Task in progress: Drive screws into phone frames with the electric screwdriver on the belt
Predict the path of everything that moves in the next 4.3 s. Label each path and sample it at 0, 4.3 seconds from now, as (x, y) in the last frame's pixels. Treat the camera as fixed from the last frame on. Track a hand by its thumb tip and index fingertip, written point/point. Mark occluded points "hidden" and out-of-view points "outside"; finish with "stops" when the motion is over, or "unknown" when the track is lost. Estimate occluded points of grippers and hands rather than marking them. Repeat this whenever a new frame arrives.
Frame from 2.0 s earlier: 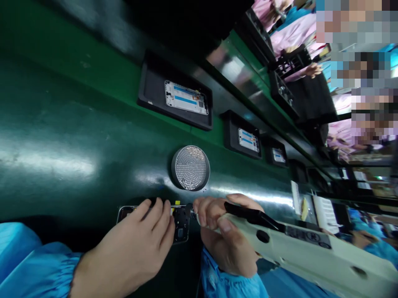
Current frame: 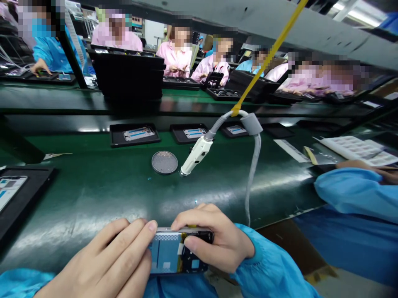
white electric screwdriver: (197, 156) (241, 137)
black tray: (134, 134) (110, 142)
left hand: (142, 268)/(149, 258) (121, 153)/(120, 151)
right hand: (184, 242)/(170, 234) (224, 130)/(226, 132)

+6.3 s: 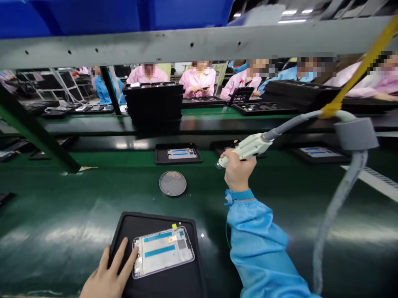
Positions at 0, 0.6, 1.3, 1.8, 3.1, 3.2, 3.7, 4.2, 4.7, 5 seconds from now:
white electric screwdriver: (248, 147) (244, 151) (230, 156) (194, 159) (178, 157) (173, 161) (160, 183) (160, 186) (161, 186) (198, 167)
silver phone frame with blue strips: (163, 252) (161, 253) (166, 233) (162, 228) (163, 233) (162, 228) stops
black tray: (157, 257) (159, 242) stops
left hand: (108, 278)/(137, 250) (145, 266)/(159, 242) (162, 252)/(166, 228) (164, 242)/(169, 225) (164, 242)/(165, 228) (163, 243)/(164, 226) (160, 237)/(163, 226) (159, 236)/(164, 226) (160, 237)/(164, 229) (163, 242)/(162, 225)
right hand: (227, 153)/(230, 151) (225, 156)/(227, 153) (207, 161)/(213, 157) (179, 166)/(181, 159) (170, 165)/(170, 158) (169, 170)/(169, 161) (157, 194)/(154, 183) (156, 196)/(154, 189) (158, 196)/(155, 187) (189, 169)/(192, 161)

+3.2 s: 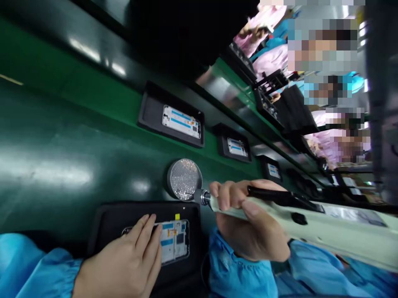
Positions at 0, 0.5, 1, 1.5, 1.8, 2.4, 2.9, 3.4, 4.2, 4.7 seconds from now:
white electric screwdriver: (317, 225) (262, 274) (251, 276) (251, 272) (357, 260) outside outside (367, 227) (373, 233) (357, 218)
silver phone frame with blue strips: (157, 243) (156, 246) (156, 246) (156, 247) (159, 245) (171, 260) (170, 257) (165, 245) (171, 262) (169, 247)
left hand: (156, 265)/(162, 245) (158, 267)/(162, 246) (157, 267)/(163, 245) (159, 269)/(162, 248) (160, 268)/(159, 243) (147, 270)/(173, 256) (149, 269)/(170, 255) (148, 242)/(171, 227) (150, 270)/(174, 256) (150, 248)/(175, 233)
right hand: (247, 204)/(260, 188) (201, 248)/(209, 230) (195, 248)/(200, 239) (199, 247)/(205, 234) (289, 220)/(309, 212) (353, 228)/(384, 228) (338, 219)/(356, 214) (308, 206)/(315, 195) (314, 208)/(322, 209) (303, 204)/(305, 218)

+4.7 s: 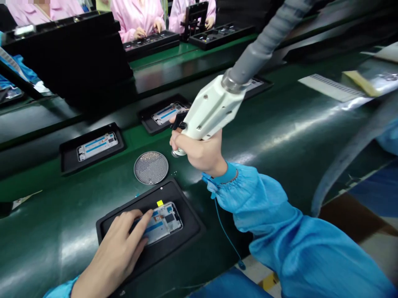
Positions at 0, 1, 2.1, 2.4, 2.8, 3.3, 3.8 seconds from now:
white electric screwdriver: (208, 112) (195, 129) (141, 150) (142, 148) (145, 147) (146, 147) (159, 124)
silver phone frame with blue strips: (155, 225) (148, 231) (164, 234) (155, 230) (147, 229) (148, 229) (127, 234)
black tray: (148, 230) (148, 230) (148, 230) (148, 230) (148, 230) (148, 230) (143, 236)
left hand: (142, 233)/(152, 213) (156, 245)/(152, 222) (165, 243)/(158, 227) (156, 244)/(151, 222) (153, 242)/(150, 222) (154, 242)/(150, 222) (126, 219)/(133, 215)
right hand: (173, 136)/(188, 141) (165, 146)/(168, 133) (127, 162)/(131, 155) (126, 162)/(128, 154) (129, 159)/(130, 152) (128, 160)/(132, 153) (134, 151)/(134, 137)

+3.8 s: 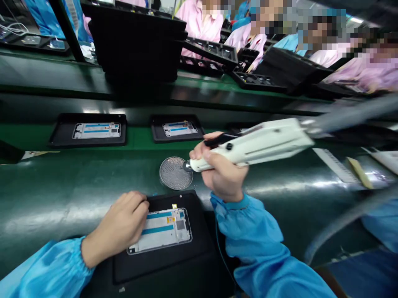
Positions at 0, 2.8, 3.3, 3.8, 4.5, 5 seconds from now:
white electric screwdriver: (255, 144) hidden (275, 144) (277, 150) (208, 209) (201, 207)
silver phone frame with blue strips: (159, 231) (103, 122) stops
black tray: (162, 238) (101, 124) stops
silver phone frame with blue strips: (97, 130) (26, 93) (69, 137) (184, 254) (141, 228) (130, 229)
black tray: (89, 130) outside (71, 164) (152, 247) stops
left hand: (144, 213)/(149, 211) (16, 113)/(5, 107) unknown

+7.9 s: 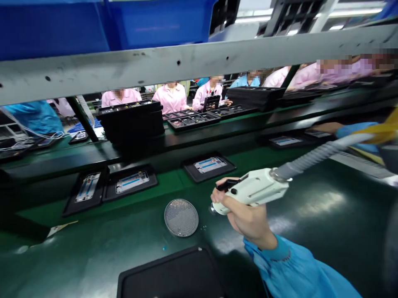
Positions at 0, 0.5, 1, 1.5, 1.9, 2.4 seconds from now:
white electric screwdriver: (252, 190) (250, 189) (254, 186) (259, 184) (261, 186) hidden

